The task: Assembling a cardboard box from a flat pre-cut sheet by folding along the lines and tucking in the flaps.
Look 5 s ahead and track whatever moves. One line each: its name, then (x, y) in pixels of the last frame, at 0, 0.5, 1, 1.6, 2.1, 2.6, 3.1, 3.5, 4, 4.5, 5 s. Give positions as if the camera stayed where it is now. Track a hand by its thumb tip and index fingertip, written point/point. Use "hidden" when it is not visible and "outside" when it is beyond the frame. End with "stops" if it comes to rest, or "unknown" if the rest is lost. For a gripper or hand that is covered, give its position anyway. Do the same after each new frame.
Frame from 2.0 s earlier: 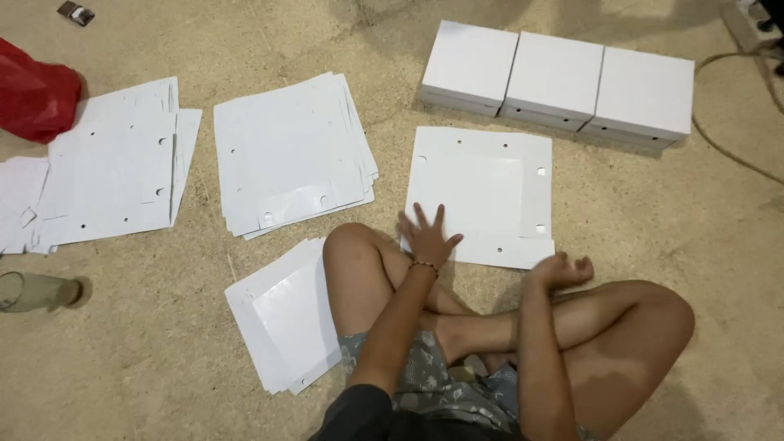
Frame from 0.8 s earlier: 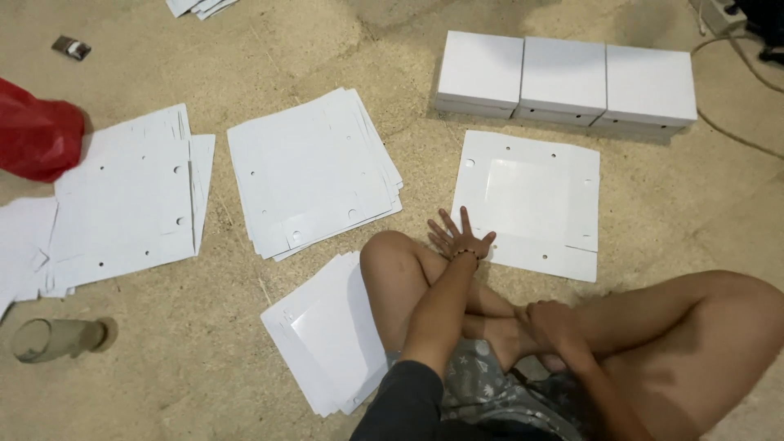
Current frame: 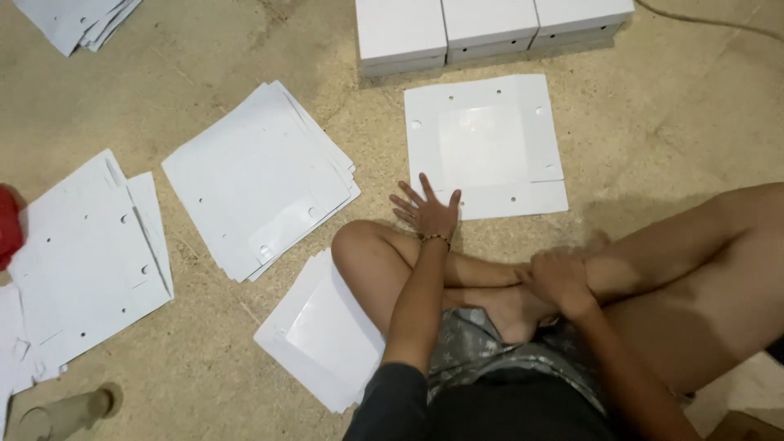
left hand: (457, 188)/(420, 175) (471, 192)/(447, 167) (466, 183)/(443, 162) (465, 183)/(442, 163) (466, 182)/(443, 162) (469, 182)/(446, 161) (470, 183)/(446, 164) (469, 183)/(446, 163) (462, 177)/(441, 158) (474, 116)/(461, 96) (430, 164)/(403, 146)
right hand: (519, 270)/(539, 277) (507, 221)/(526, 201) (494, 127)/(516, 105) (473, 108)/(492, 84) (490, 116)/(511, 90) (513, 158)/(524, 126) (502, 163)/(509, 138) (483, 169)/(487, 145) (496, 159)/(505, 138) (494, 161)/(502, 138) (499, 168)/(506, 144)

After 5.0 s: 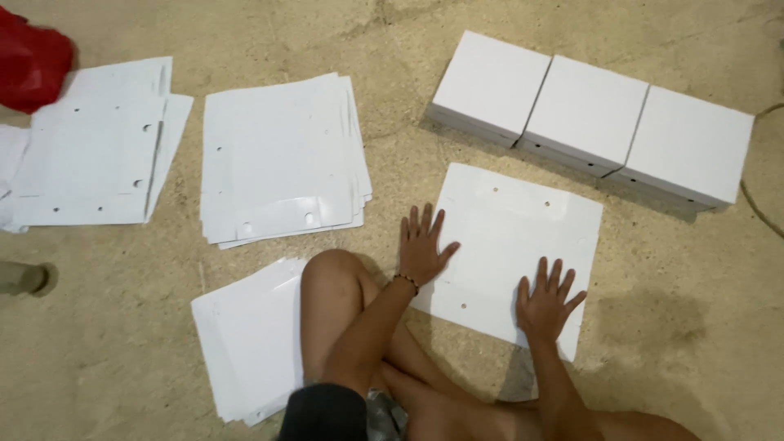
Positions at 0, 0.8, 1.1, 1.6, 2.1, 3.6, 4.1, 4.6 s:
left hand: (458, 244)/(442, 211) (458, 253)/(443, 221) (460, 253)/(444, 220) (463, 259)/(447, 224) (464, 256)/(448, 222) (507, 272)/(512, 240) (496, 203)/(489, 181) (539, 310)/(550, 284)
right hand: (524, 281)/(543, 262) (517, 277)/(535, 253) (479, 288)/(502, 260) (478, 262)/(499, 234) (480, 244)/(494, 215) (545, 310)/(573, 288) stops

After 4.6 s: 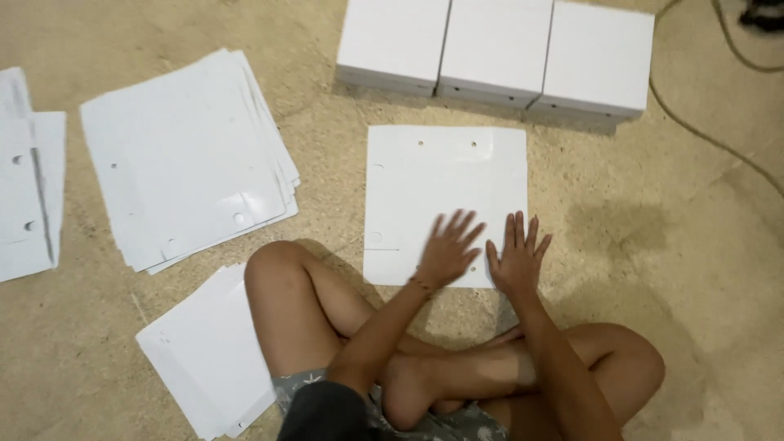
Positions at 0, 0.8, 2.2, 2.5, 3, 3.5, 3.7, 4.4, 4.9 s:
left hand: (479, 248)/(483, 221) (412, 236)/(393, 205) (412, 226)/(395, 196) stops
right hand: (488, 242)/(510, 216) (434, 254)/(448, 223) (484, 153)/(509, 130) (432, 196)/(436, 167) (421, 206)/(419, 179) (445, 174)/(463, 148) (430, 202)/(443, 174) (482, 232)/(510, 210) (491, 227)/(511, 205)

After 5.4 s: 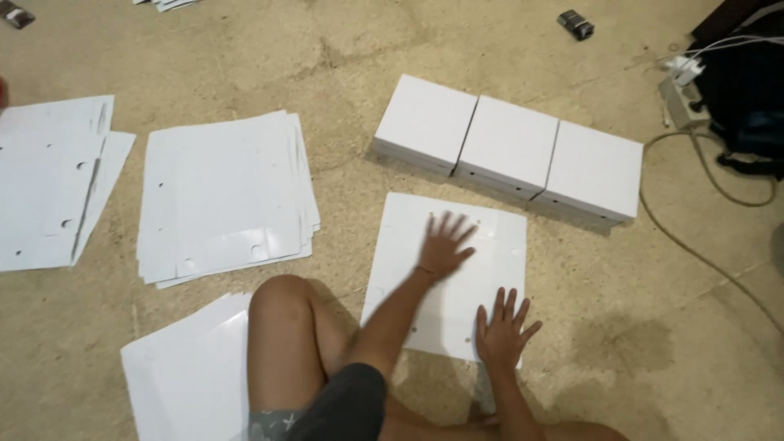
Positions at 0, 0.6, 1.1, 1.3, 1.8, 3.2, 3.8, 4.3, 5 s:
left hand: (470, 248)/(468, 225) (399, 278)/(379, 254) (407, 294)/(392, 268) (406, 291)/(391, 266) (406, 286)/(390, 261) (407, 285)/(391, 259) (406, 282)/(392, 258) (402, 277)/(388, 252) (402, 276)/(386, 250)
right hand: (480, 311)/(502, 292) (483, 313)/(504, 294) (425, 339)/(437, 307) (470, 305)/(475, 279) (435, 308)/(429, 278) (493, 291)/(517, 274) (478, 299)/(504, 280) (490, 265)/(516, 250) (470, 275)/(496, 256)

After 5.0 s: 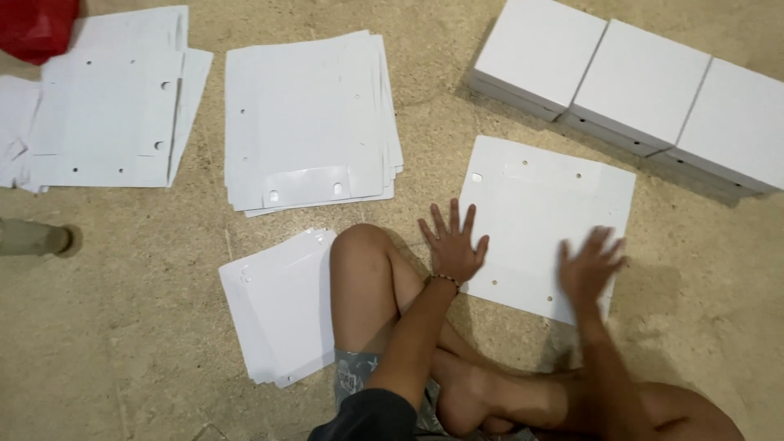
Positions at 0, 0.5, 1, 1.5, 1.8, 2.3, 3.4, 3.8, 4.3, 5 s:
flat pre-cut cardboard sheet, white with grey back: (543, 227) (541, 227) (536, 240) (552, 244) (551, 247) (543, 252) (541, 254) (533, 250) (526, 237) (528, 236)
left hand: (486, 238)/(470, 207) (486, 236)/(470, 207) (520, 309)/(506, 257) (506, 330)/(498, 273) (477, 308)/(487, 271) (505, 333)/(475, 267) (518, 325)/(501, 346) (550, 336)/(557, 300) (545, 327)/(551, 289) (547, 325)/(549, 288)
right hand: (561, 243)/(597, 226) (582, 258)/(617, 248) (543, 296)/(594, 305) (581, 314)/(620, 312) (576, 326)/(610, 327) (575, 322)/(598, 331) (541, 292)/(558, 271) (550, 285)/(571, 258) (570, 238)/(598, 224) (560, 269)/(583, 253)

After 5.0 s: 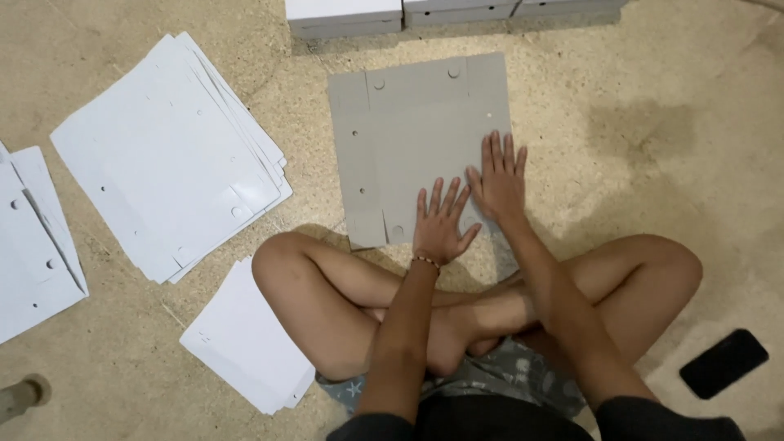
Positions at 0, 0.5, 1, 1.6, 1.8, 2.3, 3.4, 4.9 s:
left hand: (479, 225)/(468, 188) (477, 228)/(466, 192) (474, 223)/(463, 186) (476, 229)/(465, 192) (474, 225)/(463, 188) (475, 225)/(463, 186) (477, 228)/(465, 192) (389, 195)/(370, 173)
right hand: (467, 167)/(485, 136) (458, 138)/(479, 107) (455, 104)/(476, 74) (464, 174)/(482, 143) (454, 121)/(475, 88) (459, 137)/(477, 104) (464, 175)/(479, 143) (471, 168)/(481, 138)

